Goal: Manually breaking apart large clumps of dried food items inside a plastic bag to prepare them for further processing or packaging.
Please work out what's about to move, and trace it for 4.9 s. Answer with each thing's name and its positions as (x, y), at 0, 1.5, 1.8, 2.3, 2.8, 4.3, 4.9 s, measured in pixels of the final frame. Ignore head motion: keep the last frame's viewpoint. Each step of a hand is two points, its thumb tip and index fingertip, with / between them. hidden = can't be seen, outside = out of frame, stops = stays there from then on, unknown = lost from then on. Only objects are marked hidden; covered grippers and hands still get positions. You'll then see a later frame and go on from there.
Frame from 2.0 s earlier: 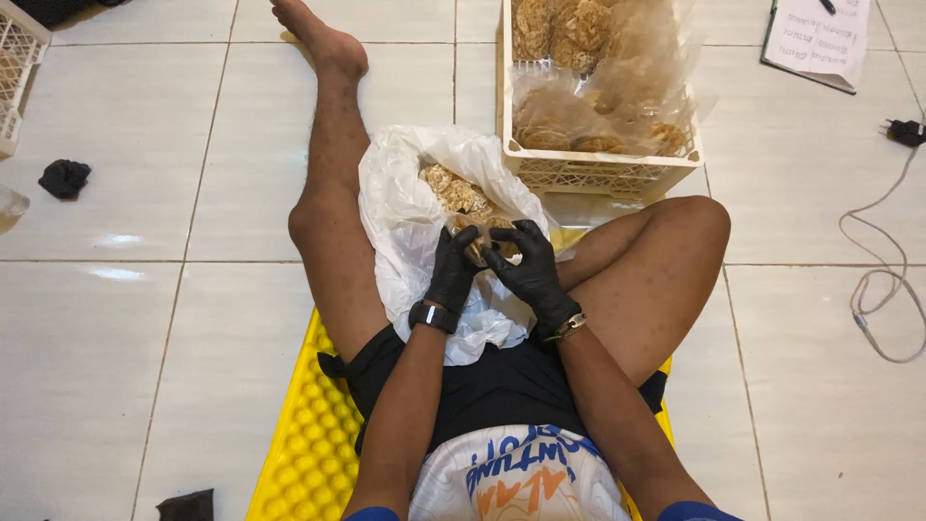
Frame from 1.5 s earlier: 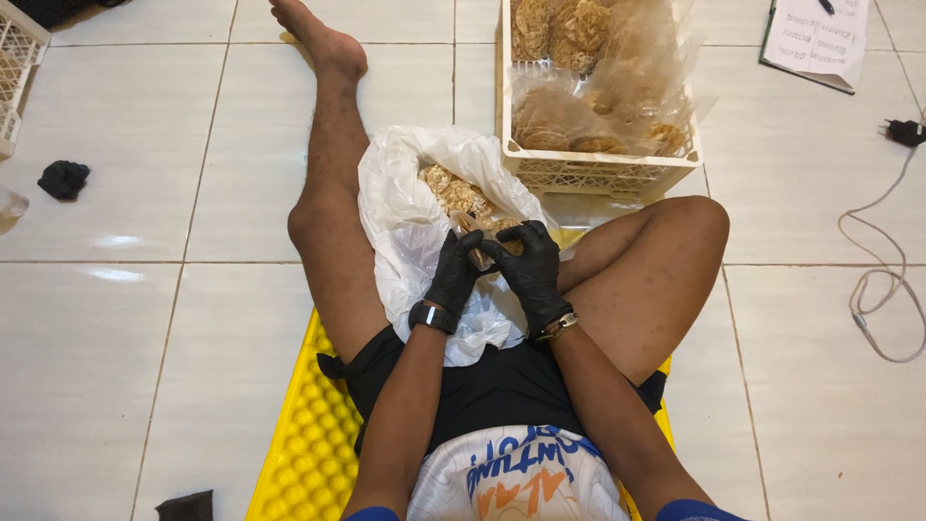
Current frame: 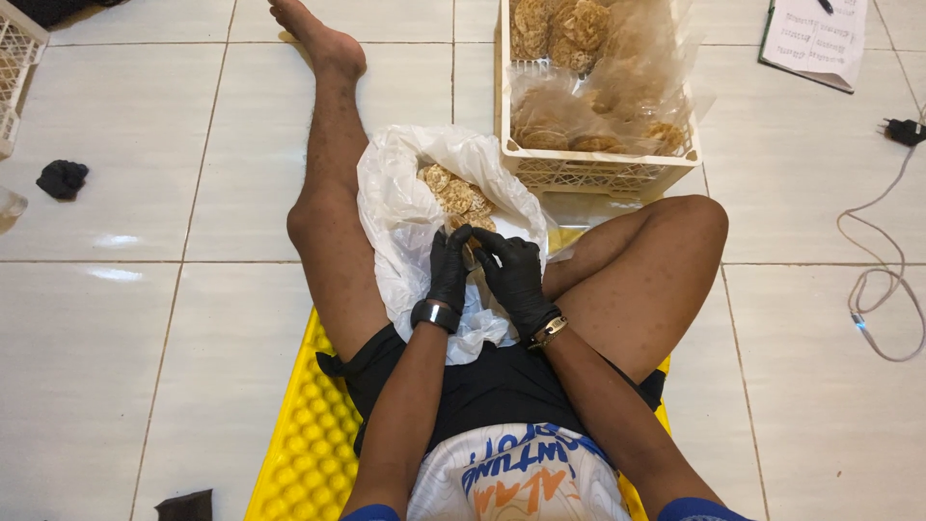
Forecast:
small clear bag of crackers: (469, 243) (468, 225) (468, 223) (456, 225) (421, 214) (439, 221) (422, 215)
left hand: (465, 224)/(451, 219) (459, 221)/(442, 207) (457, 220)/(442, 208) (445, 215)/(430, 208) (409, 217)/(418, 215) (428, 226)/(438, 228) (407, 221)/(422, 218)
right hand: (477, 247)/(473, 227) (480, 243)/(494, 205) (481, 239)/(495, 207) (484, 236)/(493, 208) (469, 243)/(474, 213) (470, 264)/(455, 247) (481, 250)/(472, 232)

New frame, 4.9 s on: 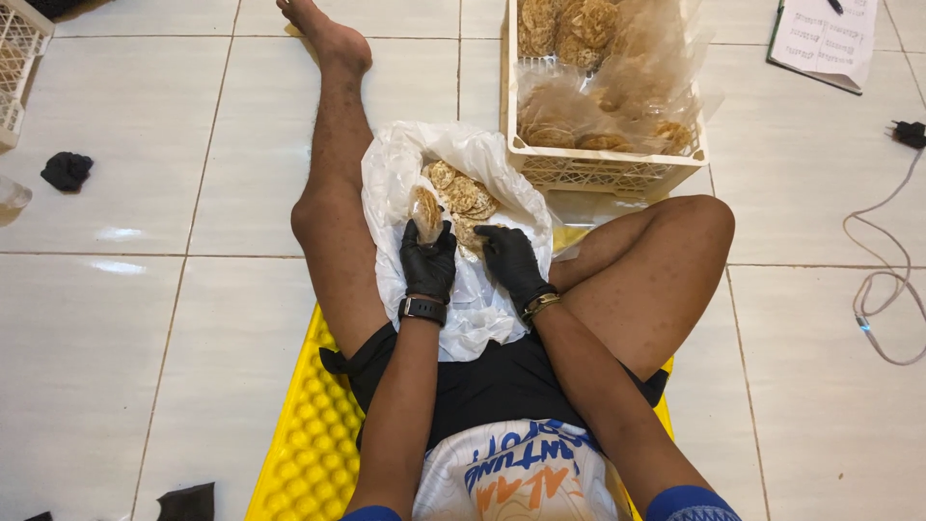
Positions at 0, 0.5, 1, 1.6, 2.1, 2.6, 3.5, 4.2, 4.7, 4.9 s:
small clear bag of crackers: (425, 213) (427, 213) (435, 214) (433, 213) (434, 215) (437, 213) (449, 213) (459, 217) stops
left hand: (411, 219)/(426, 216) (413, 220)/(428, 217) (419, 219)/(434, 220) (416, 219)/(432, 216) (417, 221)/(430, 217) (420, 219)/(423, 216) (470, 247)/(440, 217) (444, 214)/(437, 207) (430, 218)/(437, 216) (437, 220)/(451, 219)
right hand: (485, 249)/(476, 230) (515, 218)/(525, 194) (492, 238)/(492, 222) (468, 240)/(460, 220) (466, 248)/(462, 235) (498, 213)/(511, 205) (495, 214)/(504, 205) (489, 230)/(493, 223) (502, 212)/(497, 196) (500, 216)/(498, 194)

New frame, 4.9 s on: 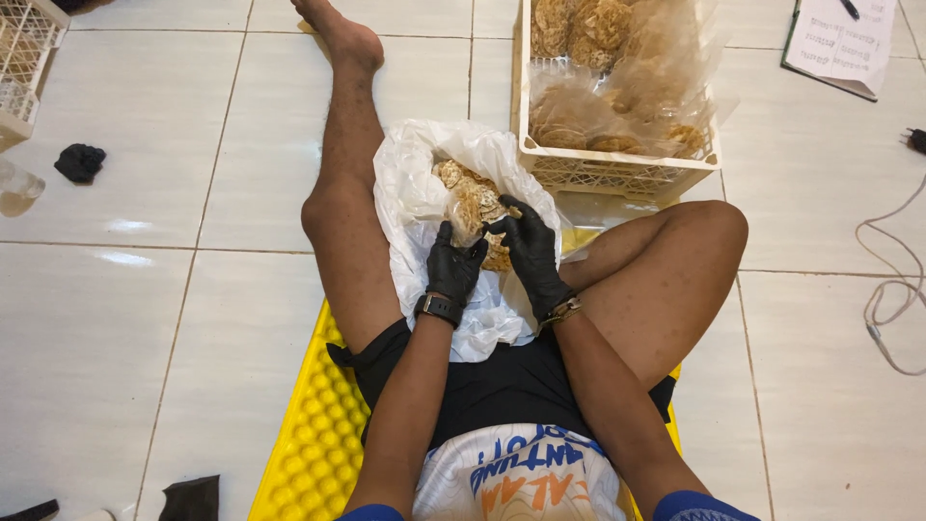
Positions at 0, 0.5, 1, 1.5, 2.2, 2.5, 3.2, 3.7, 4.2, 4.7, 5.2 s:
small clear bag of crackers: (464, 217) (467, 219) (469, 219) (434, 212) (424, 214) (427, 214) (430, 213) (432, 213) (439, 218) (446, 215) (456, 214)
round brown cracker: hidden hidden hidden hidden hidden hidden hidden hidden (498, 223) (484, 236) (516, 205)
left hand: (445, 220)/(460, 219) (445, 222)/(456, 220) (453, 222)/(452, 216) (419, 217)/(438, 209) (411, 218)/(430, 209) (413, 219)/(430, 210) (416, 217)/(432, 210) (418, 218)/(434, 211) (423, 219)/(440, 215) (429, 216)/(446, 214) (443, 219)/(451, 217)
right hand: (510, 217)/(508, 195) (483, 235)/(486, 234) (480, 235)/(492, 240) (493, 226)/(499, 207) (497, 223)/(500, 216) (507, 211)/(512, 202) (479, 254)/(478, 225) (491, 243)/(485, 235) (505, 231)/(501, 213) (490, 240)/(483, 232) (513, 211)/(519, 203)

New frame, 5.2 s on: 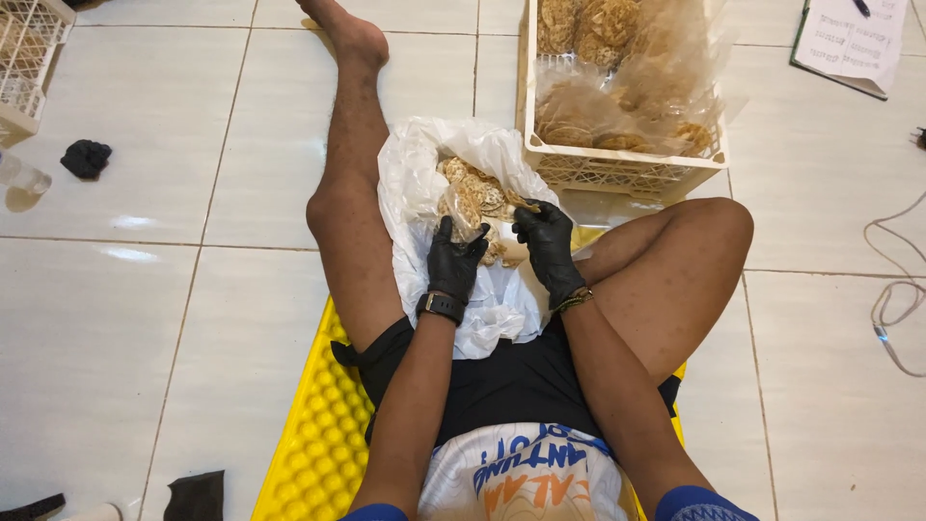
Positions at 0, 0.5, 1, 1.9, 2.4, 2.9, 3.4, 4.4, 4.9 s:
round brown cracker: (521, 204) (506, 214) (501, 220) (490, 222) (489, 217) (491, 214) (489, 214) hidden hidden
left hand: (447, 217)/(456, 216) (465, 213)/(461, 211) (466, 214)/(462, 211) (446, 218)/(453, 217) (450, 217)/(454, 218) stops
right hand: (517, 210)/(524, 202) (499, 218)/(508, 210) (492, 225)/(503, 215) (498, 230)/(502, 228) (519, 241)/(496, 203) (521, 236)/(502, 195) (519, 234)/(498, 198) (498, 219)/(509, 208) (501, 215)/(503, 212)

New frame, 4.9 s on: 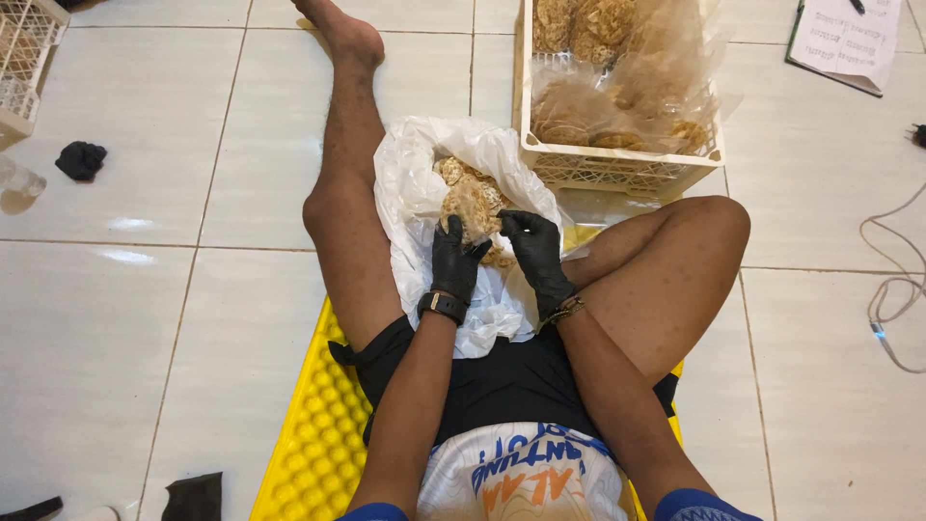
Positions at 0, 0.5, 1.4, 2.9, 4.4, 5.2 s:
small clear bag of crackers: (467, 213) (468, 214) (466, 213) (448, 208) (477, 217) (489, 224)
left hand: (452, 210)/(444, 210) (451, 209)/(447, 207) (456, 214)/(443, 212) (434, 206)/(450, 203) (467, 215)/(451, 214) (483, 223)/(473, 212)
right hand: (500, 215)/(501, 211) (495, 221)/(499, 216) (481, 233)/(487, 226) (526, 209)/(525, 196) (510, 217)/(521, 200) (507, 214)/(518, 205)

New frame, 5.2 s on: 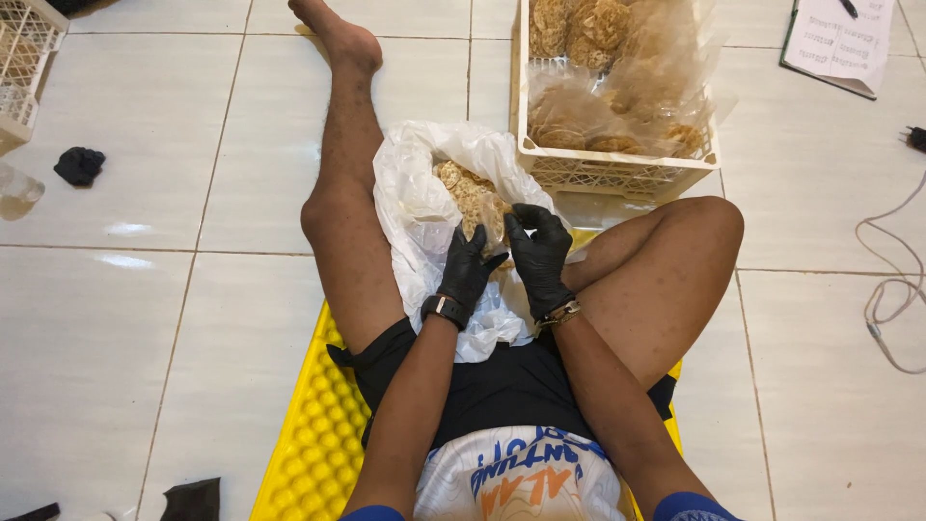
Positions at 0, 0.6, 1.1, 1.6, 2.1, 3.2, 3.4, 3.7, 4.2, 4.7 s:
left hand: (481, 225)/(472, 214) (479, 225)/(473, 217) (475, 221)/(487, 227) (497, 224)/(486, 217) (497, 230)/(490, 222) (498, 232)/(492, 230) (499, 233)/(492, 230) (501, 235)/(494, 228) (504, 238)/(496, 226) (464, 219)/(467, 213)
right hand: (505, 215)/(516, 207) (504, 217)/(510, 207) (510, 216)/(511, 195) (513, 212)/(514, 204) (513, 226)/(498, 210) (522, 227)/(517, 216) (520, 223)/(529, 226) (515, 218)/(522, 216) (520, 223)/(534, 230) (516, 212)/(524, 199)

